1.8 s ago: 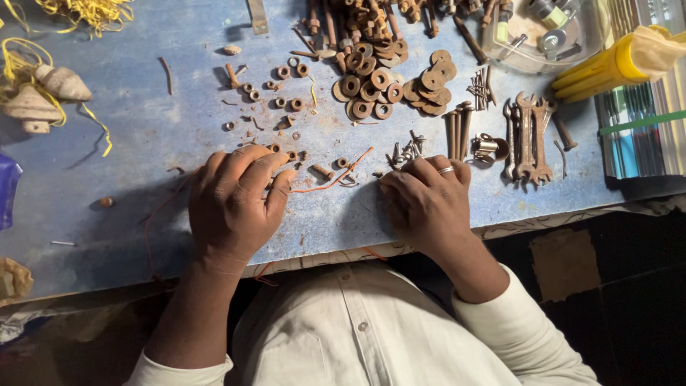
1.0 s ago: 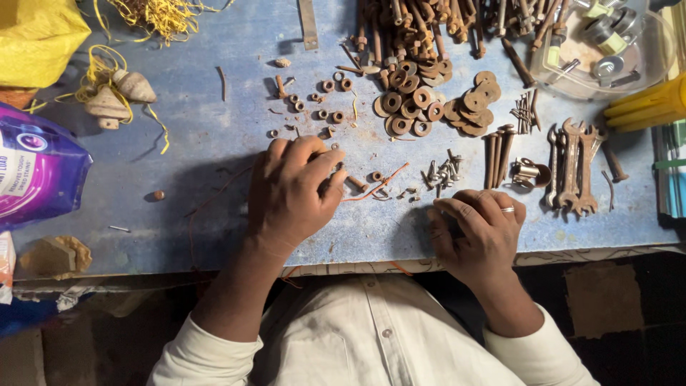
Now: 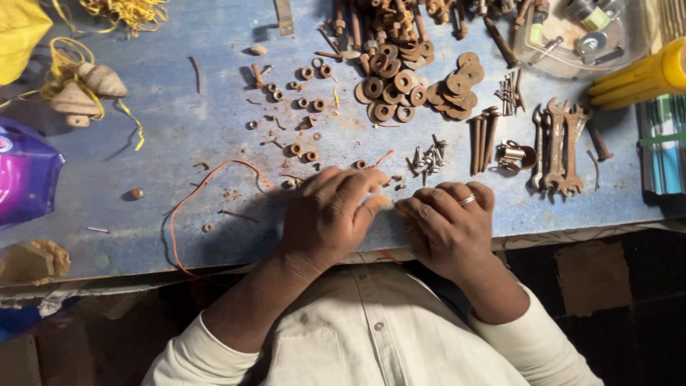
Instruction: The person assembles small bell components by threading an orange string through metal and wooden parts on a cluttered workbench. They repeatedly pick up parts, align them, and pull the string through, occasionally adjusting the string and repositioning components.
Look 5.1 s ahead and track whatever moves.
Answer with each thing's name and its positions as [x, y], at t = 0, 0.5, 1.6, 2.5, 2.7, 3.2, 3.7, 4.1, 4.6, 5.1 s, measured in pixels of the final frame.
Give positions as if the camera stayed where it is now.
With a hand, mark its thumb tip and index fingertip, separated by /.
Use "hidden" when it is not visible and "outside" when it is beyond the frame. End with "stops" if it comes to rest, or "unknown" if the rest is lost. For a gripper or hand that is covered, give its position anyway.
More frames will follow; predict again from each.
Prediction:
left hand: [384, 201]/[377, 179] [317, 177]/[315, 162] [383, 203]/[375, 185] [324, 124]/[304, 112] [321, 119]/[308, 115] [350, 137]/[348, 125] [398, 196]/[395, 185] [390, 188]/[385, 175] [373, 171]/[367, 149] [251, 118]/[250, 106]
right hand: [408, 216]/[404, 199] [414, 202]/[414, 189] [413, 211]/[412, 198] [402, 199]/[406, 182] [403, 199]/[407, 183] [406, 200]/[412, 184] [411, 194]/[413, 180] [416, 195]/[416, 180] [406, 194]/[410, 180] [404, 195]/[405, 184]

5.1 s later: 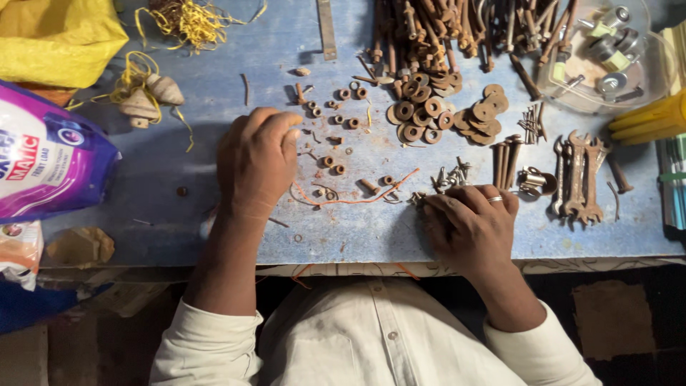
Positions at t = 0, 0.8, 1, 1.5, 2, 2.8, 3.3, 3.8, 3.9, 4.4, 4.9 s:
short rusty bolt: [299, 93] [299, 93] [299, 93] [299, 93] [299, 93] [299, 93] [299, 93] [321, 99] [326, 100] [353, 107] hidden
left hand: [295, 131]/[295, 119] [389, 186]/[384, 181] [430, 212]/[421, 202] [339, 158]/[325, 147] [274, 139]/[273, 128] [291, 143]/[289, 135] [293, 121]/[293, 119] [289, 96]/[295, 84] [290, 109]/[292, 88] [352, 113]/[349, 106] [420, 17]/[414, 12]
right hand: [428, 210]/[430, 199] [430, 213]/[437, 197] [434, 214]/[438, 204] [431, 209]/[434, 197] [423, 209]/[424, 195] [429, 206]/[434, 190] [429, 208]/[435, 190] [430, 208]/[435, 191] [429, 208]/[435, 190] [434, 205]/[438, 189] [434, 208]/[442, 190]

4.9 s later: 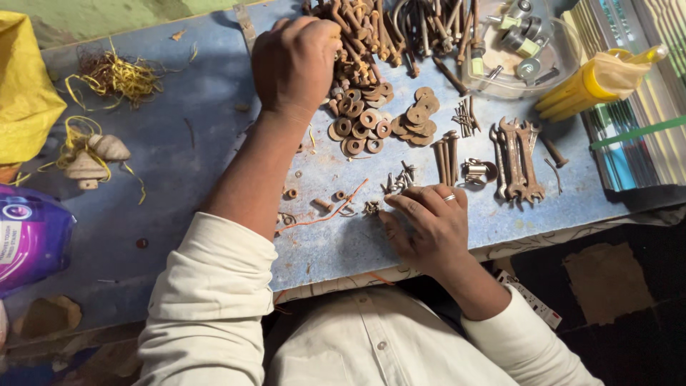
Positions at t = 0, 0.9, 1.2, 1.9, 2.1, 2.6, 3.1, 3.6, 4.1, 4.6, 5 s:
thick rusty nail: [302, 101] [302, 101] [302, 101] [302, 101] [302, 101] [302, 101] [302, 101] [302, 101] [302, 101] [338, 127] [372, 151]
thin dark nail: [296, 91] [296, 91] [296, 91] [296, 91] [307, 102] hidden hidden hidden hidden hidden hidden
left hand: [336, 38]/[329, 35] [209, 110]/[201, 99] [232, 108]/[222, 93] [280, 82]/[290, 78] [287, 83]/[290, 83] [337, 146]/[339, 141] [387, 190]/[398, 168] [394, 203]/[393, 174] [354, 186]/[343, 172] [298, 90]/[301, 93] [305, 88]/[306, 82]
right hand: [386, 215]/[388, 197] [383, 217]/[382, 198] [384, 218]/[383, 201] [387, 220]/[386, 203] [389, 220]/[387, 202] [397, 209]/[405, 185] [421, 196]/[430, 194] [478, 118]/[487, 130] [429, 178]/[438, 164] [394, 202]/[400, 179] [396, 199]/[405, 178]

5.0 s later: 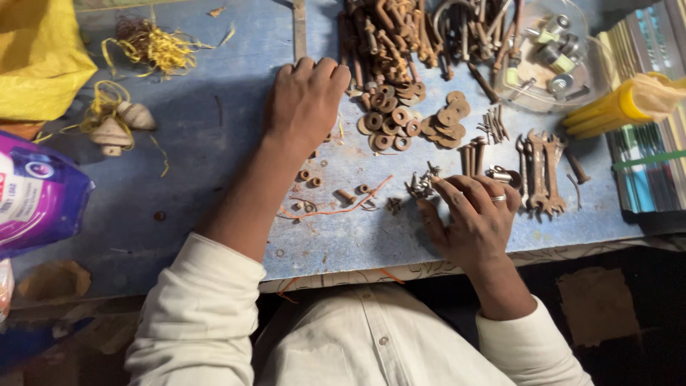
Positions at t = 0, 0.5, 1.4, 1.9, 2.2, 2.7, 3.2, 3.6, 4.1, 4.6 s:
thick rusty nail: [404, 149] [452, 187] hidden hidden hidden hidden hidden hidden hidden hidden
left hand: [340, 81]/[341, 75] [445, 179]/[456, 168] [377, 169]/[370, 150] [326, 199]/[315, 183] [335, 209]/[318, 187] [343, 210]/[323, 188] [343, 212]/[322, 190] [377, 205]/[387, 183] [452, 190]/[439, 193] [446, 159]/[434, 167]
right hand: [424, 199]/[436, 179] [462, 192]/[461, 185] [499, 148]/[502, 139] [384, 212]/[397, 176] [379, 214]/[391, 179] [500, 96]/[496, 96] [497, 83]/[508, 92] [506, 176]/[503, 175] [497, 198]/[515, 189] [474, 201]/[491, 191]

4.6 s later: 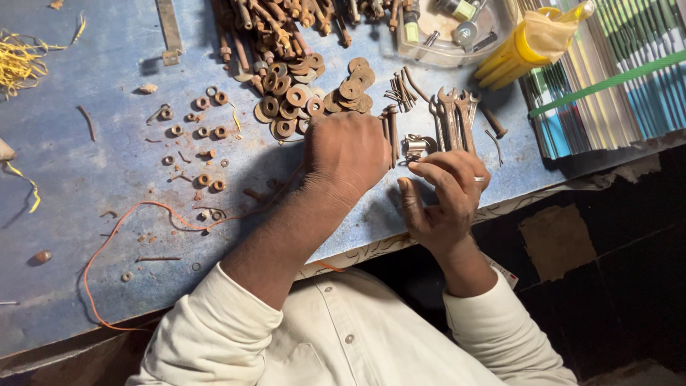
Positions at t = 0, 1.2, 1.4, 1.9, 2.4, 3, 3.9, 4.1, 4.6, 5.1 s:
left hand: [373, 135]/[363, 145] [247, 236]/[230, 231] [199, 250]/[183, 250] [98, 161]/[82, 164] [109, 116]/[97, 120] [386, 79]/[370, 77] [233, 222]/[224, 224] [144, 266]/[138, 265] [34, 256]/[24, 244] [66, 234]/[66, 232]
right hand: [400, 178]/[413, 166] [363, 186]/[369, 168] [346, 189]/[349, 181] [344, 194]/[351, 180] [346, 196]/[352, 196] [348, 201]/[359, 193] [337, 199]/[350, 182] [343, 198]/[353, 180] [349, 198]/[363, 183] [348, 202]/[356, 186]

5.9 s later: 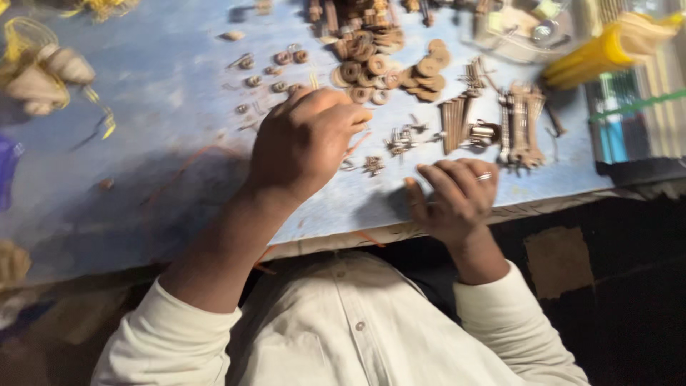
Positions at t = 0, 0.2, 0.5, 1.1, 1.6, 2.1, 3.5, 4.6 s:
long thin rusty nail: hidden hidden hidden hidden [215, 216] [303, 154] hidden hidden
left hand: [355, 124]/[360, 115] [446, 68]/[456, 68] [480, 53]/[489, 56] [201, 167]/[200, 157] [157, 234]/[159, 228] [263, 151]/[267, 143] [159, 132]/[150, 123] [113, 187]/[109, 182]
right hand: [409, 175]/[420, 166] [412, 179]/[424, 168] [418, 177]/[432, 158] [409, 177]/[419, 167] [411, 180]/[425, 172] [408, 180]/[418, 168] [408, 178]/[416, 166] [406, 182]/[423, 172]

